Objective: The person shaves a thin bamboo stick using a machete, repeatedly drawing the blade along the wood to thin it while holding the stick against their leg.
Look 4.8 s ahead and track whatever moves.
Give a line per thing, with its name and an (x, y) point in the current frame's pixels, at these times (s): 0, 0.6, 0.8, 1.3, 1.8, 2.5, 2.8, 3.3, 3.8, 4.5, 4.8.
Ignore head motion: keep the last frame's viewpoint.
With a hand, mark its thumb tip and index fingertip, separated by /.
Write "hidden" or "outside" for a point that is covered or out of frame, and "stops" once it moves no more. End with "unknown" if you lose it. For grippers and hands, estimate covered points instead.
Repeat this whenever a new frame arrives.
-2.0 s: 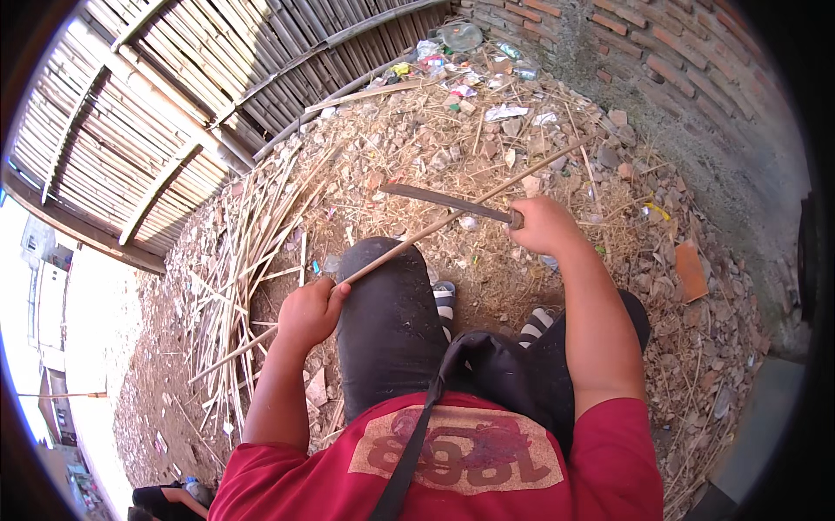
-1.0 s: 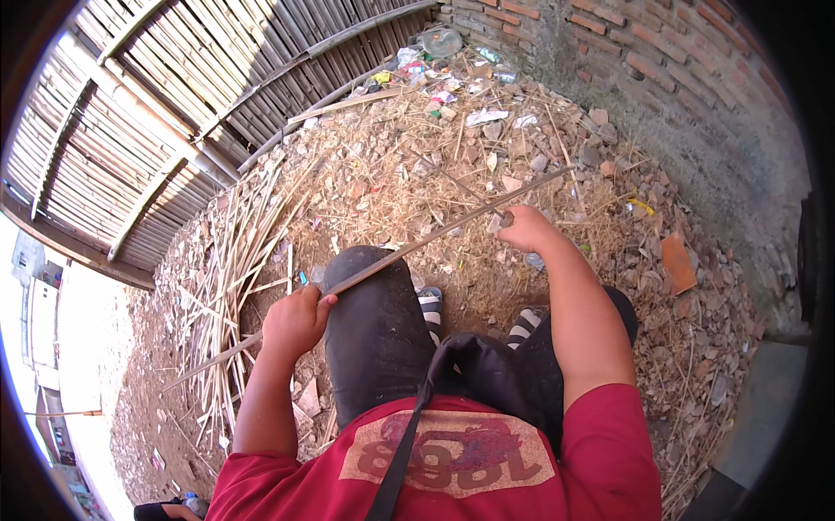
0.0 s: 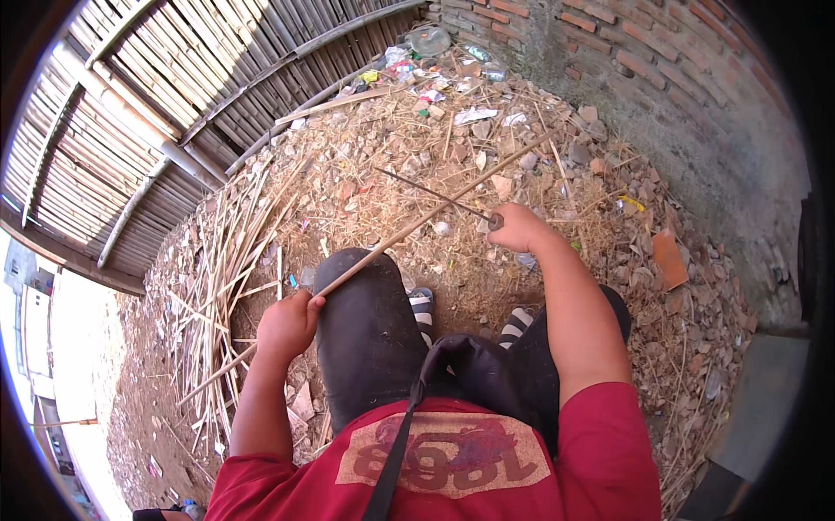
machete: (446, 199) (428, 211) (452, 192) (426, 200) (436, 207) (453, 192) (462, 189) (467, 198) (493, 202) (508, 198) (528, 193)
long thin bamboo strip: (376, 251) (376, 248) (376, 244) (370, 244) (387, 267) (390, 262) (391, 262) (397, 271) (402, 272) (399, 282) (399, 286)
left hand: (319, 298)/(306, 308) (318, 299)/(305, 310) (318, 296)/(306, 309) (311, 296)/(301, 313) (317, 335)/(309, 353) (315, 329)/(305, 347) (317, 328)/(307, 346) (316, 331)/(304, 347) (320, 330)/(311, 347) (315, 337)/(301, 351) (312, 328)/(298, 344)
right hand: (492, 236)/(495, 228) (486, 238)/(489, 227) (493, 230)/(497, 222) (482, 235)/(482, 226) (487, 240)/(486, 231) (501, 229)/(502, 223) (505, 226)/(507, 222) (524, 226)/(525, 219) (539, 236)/(543, 231) (559, 222)/(561, 211) (572, 229)/(577, 220)

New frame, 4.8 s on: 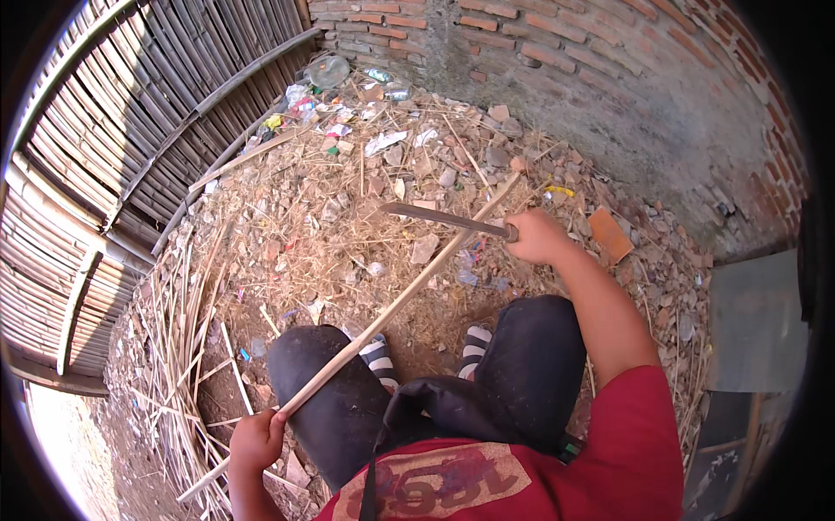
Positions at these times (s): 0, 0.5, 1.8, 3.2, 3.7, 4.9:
machete: (459, 221) (521, 191) (419, 252) (424, 241) (404, 248) (396, 261)
long thin bamboo strip: (352, 348) (351, 339) (357, 334) (358, 329) (354, 327) (346, 321)
left hand: (281, 412)/(273, 428) (278, 406)/(272, 421) (287, 408)/(279, 420) (292, 409)/(284, 422) (289, 408)/(286, 421) (286, 398)/(292, 426)
right hand: (512, 247)/(515, 236) (537, 221)/(536, 214) (483, 278)/(482, 271) (473, 275)/(477, 267) (464, 270)/(465, 258) (453, 272)/(454, 261)

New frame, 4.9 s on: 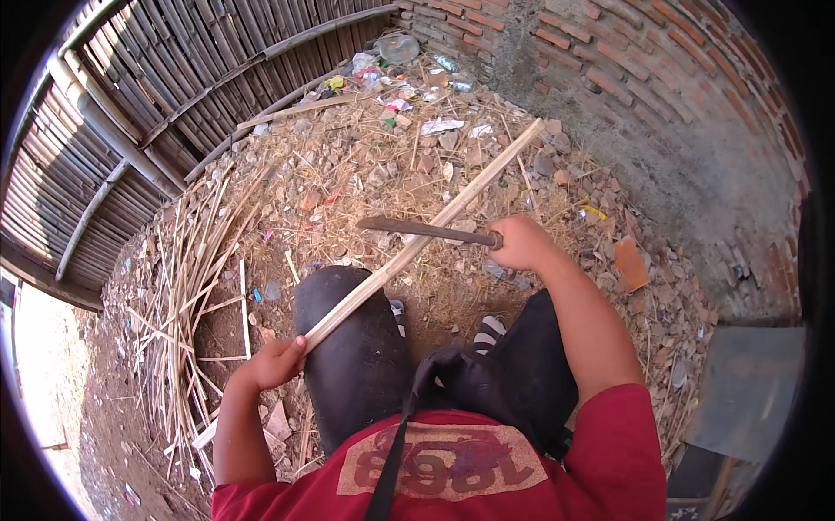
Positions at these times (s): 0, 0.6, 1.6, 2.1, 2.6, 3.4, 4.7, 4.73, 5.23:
machete: (441, 232) (410, 242) (409, 220) (392, 259) (443, 193) (465, 185) (441, 217) (455, 201) (433, 220)
long thin bamboo strip: (380, 277) (374, 272) (366, 266) (366, 276) (368, 269) (375, 275) (375, 280) (377, 278) (368, 276)
right hand: (492, 253)/(494, 244) (471, 259)/(473, 252) (461, 250)/(466, 242) (450, 254)/(452, 245) (487, 231)/(488, 222) (505, 232)/(502, 226) (492, 257)/(491, 245) (495, 253)/(494, 242) (486, 257)/(488, 250)

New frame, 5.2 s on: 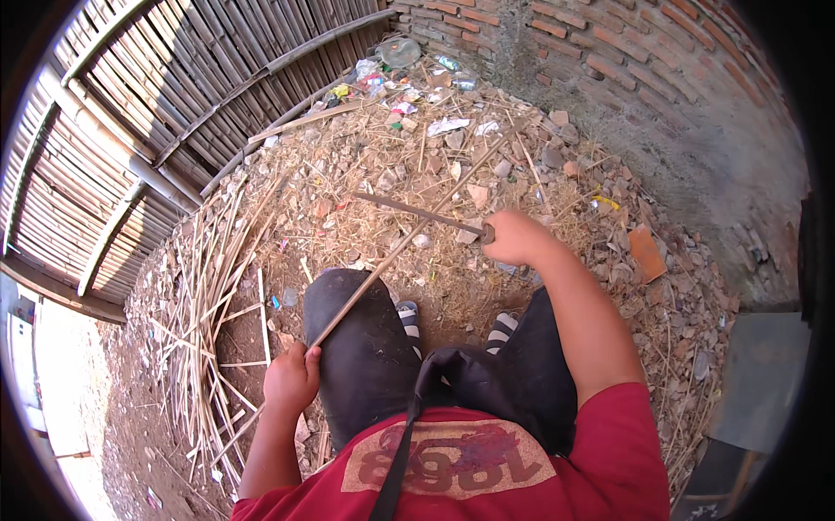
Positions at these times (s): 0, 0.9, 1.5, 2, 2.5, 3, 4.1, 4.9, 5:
machete: (433, 216) (421, 203) (441, 229) (574, 121) (465, 127) (454, 160) (544, 121) (647, 139) (647, 142)
long thin bamboo strip: (374, 275) (373, 275) (379, 283) (373, 271) (321, 242) (394, 204) (489, 130) (587, 131) (588, 132)
left hand: (315, 348)/(303, 359) (317, 352)/(305, 363) (310, 351)/(299, 362) (297, 349)/(288, 355) (252, 250)/(228, 239) (319, 184)/(303, 157) (504, 279)/(477, 241) (506, 256)/(496, 265) (505, 255)/(497, 267)
right hand: (488, 250)/(490, 243) (474, 245)/(475, 239) (507, 231)/(510, 223) (582, 182)/(593, 178) (490, 204)/(494, 197) (470, 246)/(475, 235) (511, 194)/(521, 191) (572, 155)/(586, 163) (575, 152)/(589, 162)

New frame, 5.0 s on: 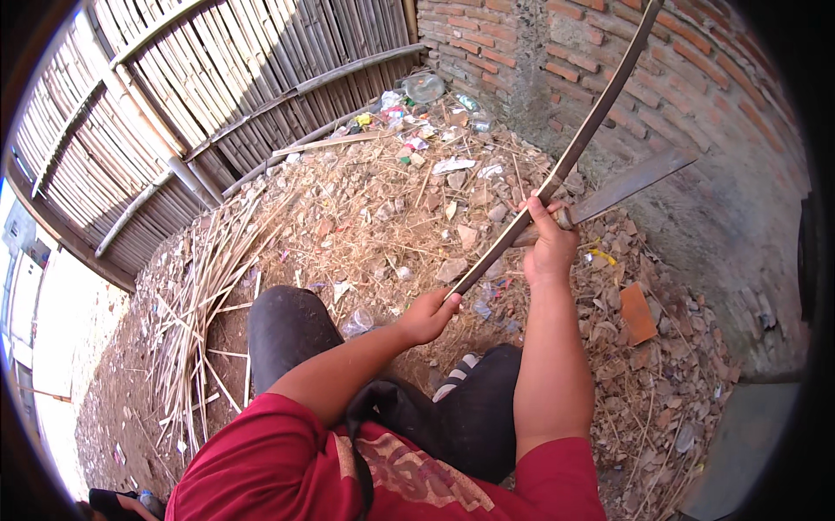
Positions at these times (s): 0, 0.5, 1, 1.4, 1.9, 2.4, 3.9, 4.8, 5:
machete: (618, 190) (600, 160) (355, 281) (349, 289) (366, 276) (356, 295) (376, 280) (374, 274) (391, 269)
long thin bamboo strip: (557, 178) (500, 167) (351, 258) (335, 302) (339, 309) (339, 319) (345, 316) (354, 309) (355, 308)
left hand: (459, 296)/(454, 306) (373, 284)/(358, 295) (287, 369)/(274, 380) (279, 386)/(268, 397) (276, 384)/(264, 393) (272, 383)/(259, 391) (273, 380)/(261, 387) stops
right hand: (534, 199)/(549, 210) (531, 207)/(540, 221) (414, 297)/(418, 283) (401, 307)/(404, 297) (405, 307)/(407, 297) (408, 305)/(411, 295) (429, 290)/(430, 280) (436, 290)/(437, 281) (435, 295)/(435, 288)

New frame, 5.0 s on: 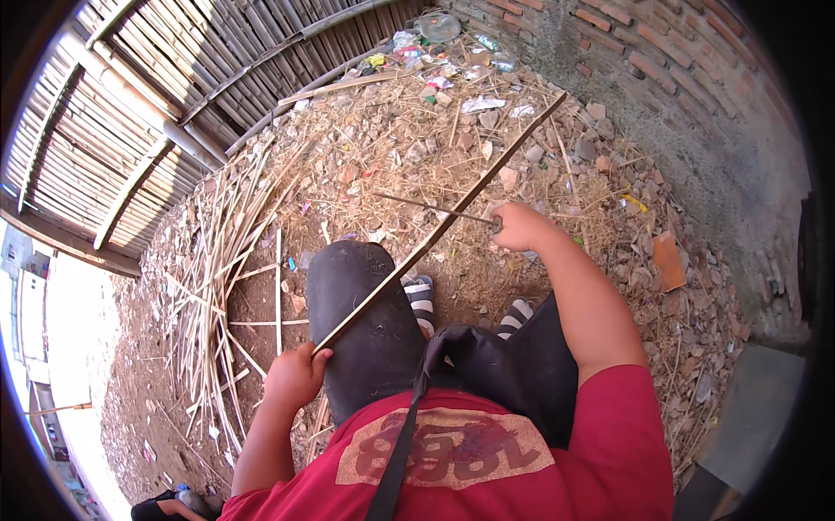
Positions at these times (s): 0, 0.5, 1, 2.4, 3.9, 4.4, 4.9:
machete: (447, 211) (438, 215) (499, 172) (541, 111) (419, 217) (435, 193) (436, 193)
long thin bamboo strip: (412, 258) (414, 261) (414, 260) (391, 278) (368, 276) (365, 284) (365, 284)
left hand: (328, 352)/(312, 362) (326, 353)/(309, 363) (327, 353)/(309, 362) (349, 354)/(317, 323) (338, 330)/(322, 346) (339, 323)/(326, 340) (339, 315)/(330, 335)
right hand: (499, 238)/(496, 230) (503, 230)/(501, 217) (526, 211)/(527, 199) (515, 171)/(527, 175) (471, 239)/(477, 224) (467, 236)/(468, 225) (469, 232)/(474, 220)

